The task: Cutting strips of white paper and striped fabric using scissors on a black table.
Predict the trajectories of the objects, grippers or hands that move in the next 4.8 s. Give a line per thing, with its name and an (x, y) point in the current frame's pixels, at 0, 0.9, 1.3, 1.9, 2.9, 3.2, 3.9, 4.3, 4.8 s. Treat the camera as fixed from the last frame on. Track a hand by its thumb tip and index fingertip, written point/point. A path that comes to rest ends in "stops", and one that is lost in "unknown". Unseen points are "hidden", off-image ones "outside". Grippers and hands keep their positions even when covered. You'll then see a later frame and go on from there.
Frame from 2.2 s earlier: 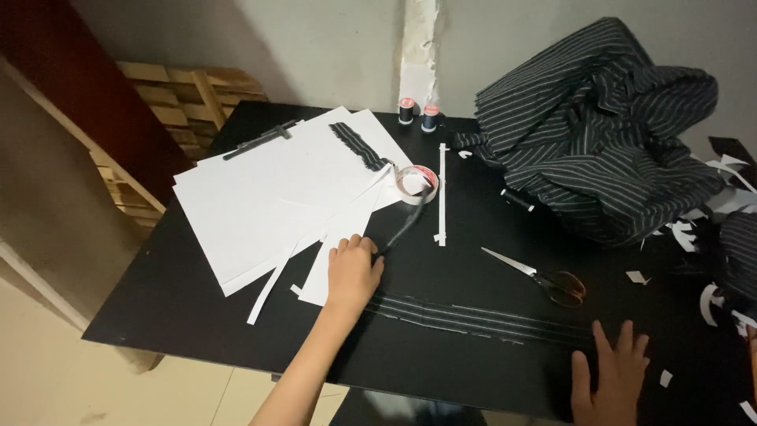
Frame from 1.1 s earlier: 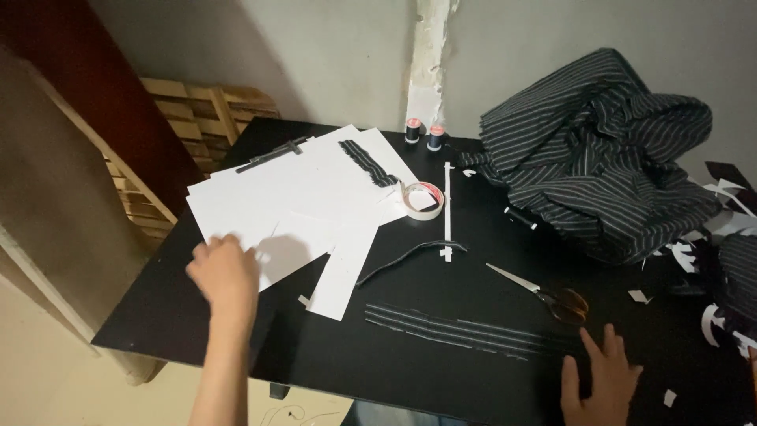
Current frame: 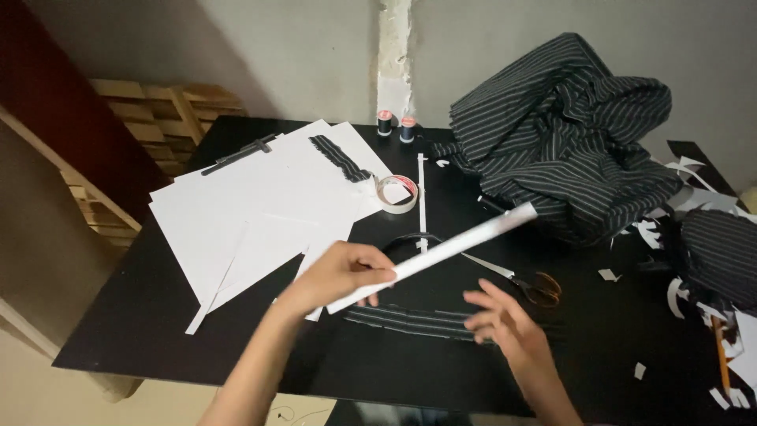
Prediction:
wide white paper strip: (432, 257) (319, 239) (319, 239) (324, 236) (385, 215) (448, 198) (463, 202) (465, 202) (485, 184)
thin white paper strip: (422, 202) (453, 198) (451, 202) (444, 211) (456, 206) stops
narrow dark fabric band: (405, 238) (387, 228) (387, 233) (378, 257) stops
left hand: (387, 274)/(388, 276) (412, 259)/(403, 243) (401, 249)/(398, 244) (321, 242)/(312, 240) (381, 217)/(378, 216) (443, 207)/(440, 201) (465, 229)/(465, 214) (467, 230)/(468, 215) (458, 213)/(464, 193)
right hand: (497, 312)/(488, 282) (467, 209)/(470, 210) (474, 218)/(485, 217) (461, 230)/(466, 227) (431, 222)/(424, 221) (466, 230)/(463, 227) (481, 220)/(482, 222) (480, 221)/(481, 220) (499, 218)/(498, 212)

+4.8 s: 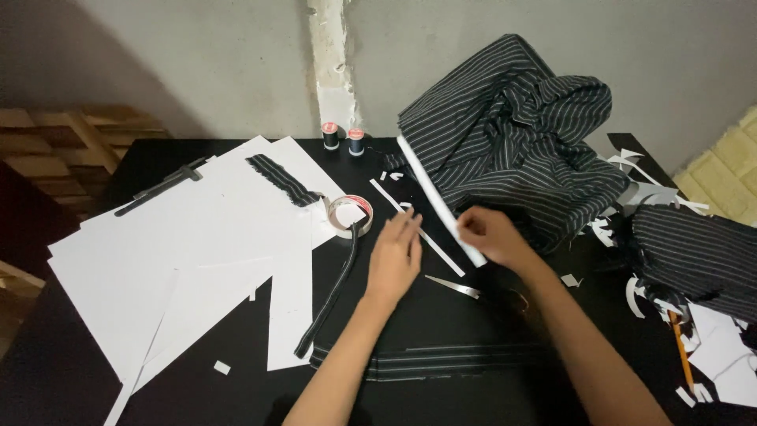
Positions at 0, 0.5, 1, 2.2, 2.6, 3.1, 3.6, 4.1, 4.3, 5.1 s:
wide white paper strip: (440, 201) (416, 352) (418, 380) (437, 363) (429, 361) (480, 340) outside outside outside (709, 217)
left hand: (414, 238)/(420, 216) (355, 395)/(367, 380) outside/(380, 396) (410, 419)/(395, 366) (408, 418)/(395, 364) (421, 409)/(412, 356) (641, 225)/(623, 235) (694, 217)/(688, 235) (689, 211)/(687, 235) (647, 219)/(640, 218)
right hand: (459, 235)/(457, 228) (486, 353)/(482, 355) (478, 368)/(480, 371) (536, 368)/(532, 350) (515, 366)/(510, 351) (588, 344)/(584, 339) outside outside outside outside/(744, 257)

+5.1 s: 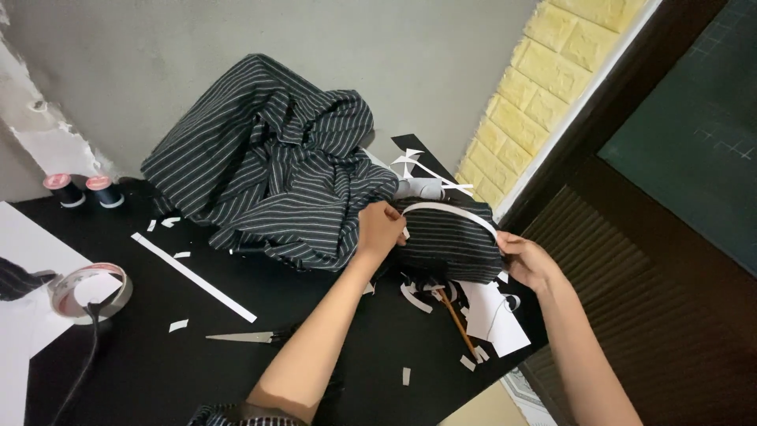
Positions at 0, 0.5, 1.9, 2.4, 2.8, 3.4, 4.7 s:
wide white paper strip: (450, 209) (449, 218) (321, 263) outside outside (260, 394) outside
left hand: (406, 222)/(403, 222) (398, 234)/(396, 230) (235, 338)/(216, 342) outside outside outside outside
right hand: (495, 239)/(488, 232) (493, 240)/(486, 232) outside outside outside (325, 408)/(327, 391) (260, 425)/outside

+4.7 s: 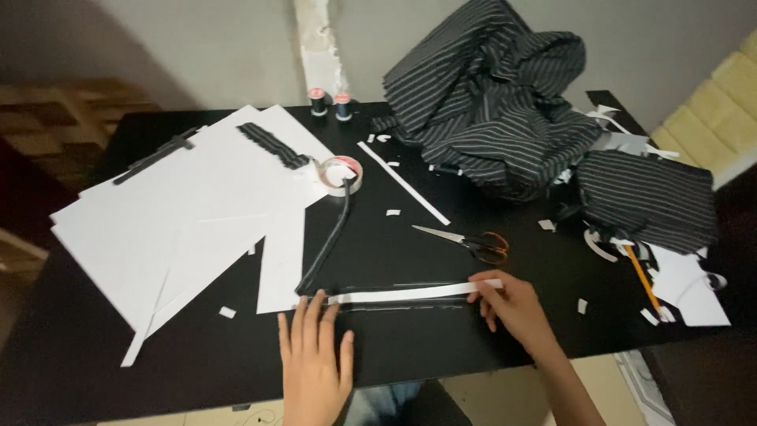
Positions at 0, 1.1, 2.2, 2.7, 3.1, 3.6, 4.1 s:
wide white paper strip: (414, 292) (402, 297) (401, 177) (397, 173) (392, 187) (404, 183) (401, 184)
thin white paper strip: (403, 182) (403, 182) (403, 179) (400, 170) (389, 178) (404, 179) (402, 181)
tapered white paper strip: (149, 305) (149, 305) (160, 276) (154, 277) (170, 303) (169, 310) (176, 308)
left hand: (352, 334)/(342, 301) (309, 315)/(305, 287) (166, 326)/(167, 325) (146, 324)/(146, 322) (170, 332)/(175, 330) (172, 340)/(177, 337) (177, 340)/(183, 335)
right hand: (479, 282)/(468, 283) (473, 307)/(469, 303) (422, 201)/(424, 207) (423, 199)/(415, 192) (421, 199)/(417, 193) (419, 201)/(419, 196) (412, 204)/(424, 191)

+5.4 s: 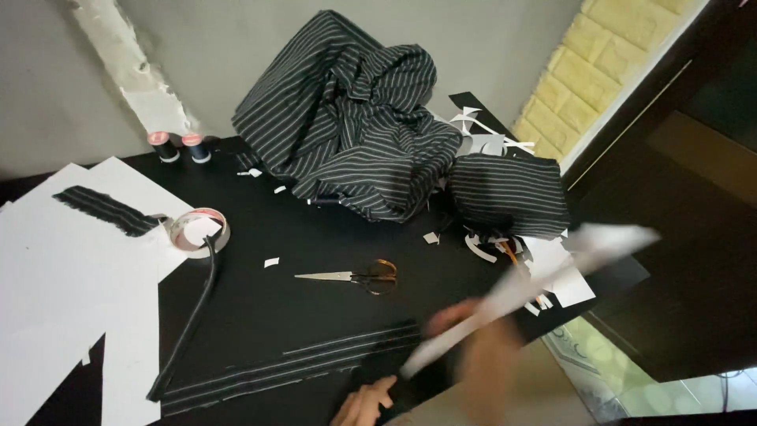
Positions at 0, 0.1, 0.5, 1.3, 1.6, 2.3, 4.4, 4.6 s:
wide white paper strip: (526, 290) (631, 240) (573, 253) hidden hidden hidden hidden hidden
thin white paper strip: (530, 290) (631, 240) (573, 253) hidden hidden hidden hidden hidden
tapered white paper strip: (526, 290) (631, 240) (573, 253) hidden hidden hidden hidden hidden
large white paper sheet: (53, 296) (53, 296) (53, 296) (53, 296) (53, 296) (53, 315) hidden outside
notched white paper piece: (130, 349) (130, 349) (130, 349) (133, 351) (175, 323) (181, 302) (169, 294) (169, 294)
left hand: (394, 400)/(398, 375) (388, 411)/(379, 370) (266, 408)/(272, 382) outside outside outside unknown
right hand: (484, 315)/(441, 324) (600, 258)/(579, 247) (584, 243)/(584, 259) outside outside/(190, 405) (160, 396)/(177, 334) outside outside

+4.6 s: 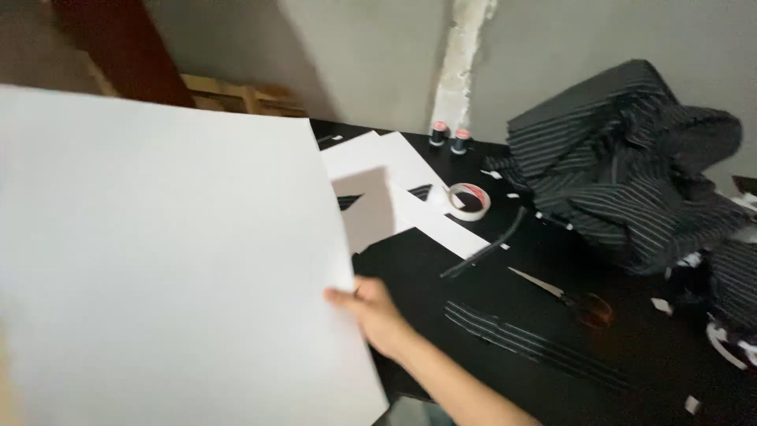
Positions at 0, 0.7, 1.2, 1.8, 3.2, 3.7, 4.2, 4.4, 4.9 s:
long striped fabric strip: (530, 346) (513, 325) (475, 353) (466, 316) stops
orange-handled scissors: (565, 297) (565, 297) (565, 297) (558, 292) (511, 240) (479, 197) (471, 206) stops
large white paper sheet: (177, 266) (340, 295) (328, 311) (335, 293) (370, 290) (362, 272) (362, 268) (362, 268) (354, 265)
left hand: outside (291, 317)/(295, 309) (272, 326)/(275, 303) (283, 298)/(283, 287) (317, 280)/(303, 278) (308, 279)/(308, 275) (312, 275)/(310, 276) (312, 275)/(311, 286) (304, 274)/(299, 272)
right hand: (327, 296)/(324, 292) (487, 349)/(495, 306) (437, 280)/(429, 253) (550, 309)/(552, 292) (513, 253)/(553, 246) (484, 209)/(505, 198) (481, 216)/(491, 212) (482, 217)/(489, 214) (490, 200)/(488, 206)

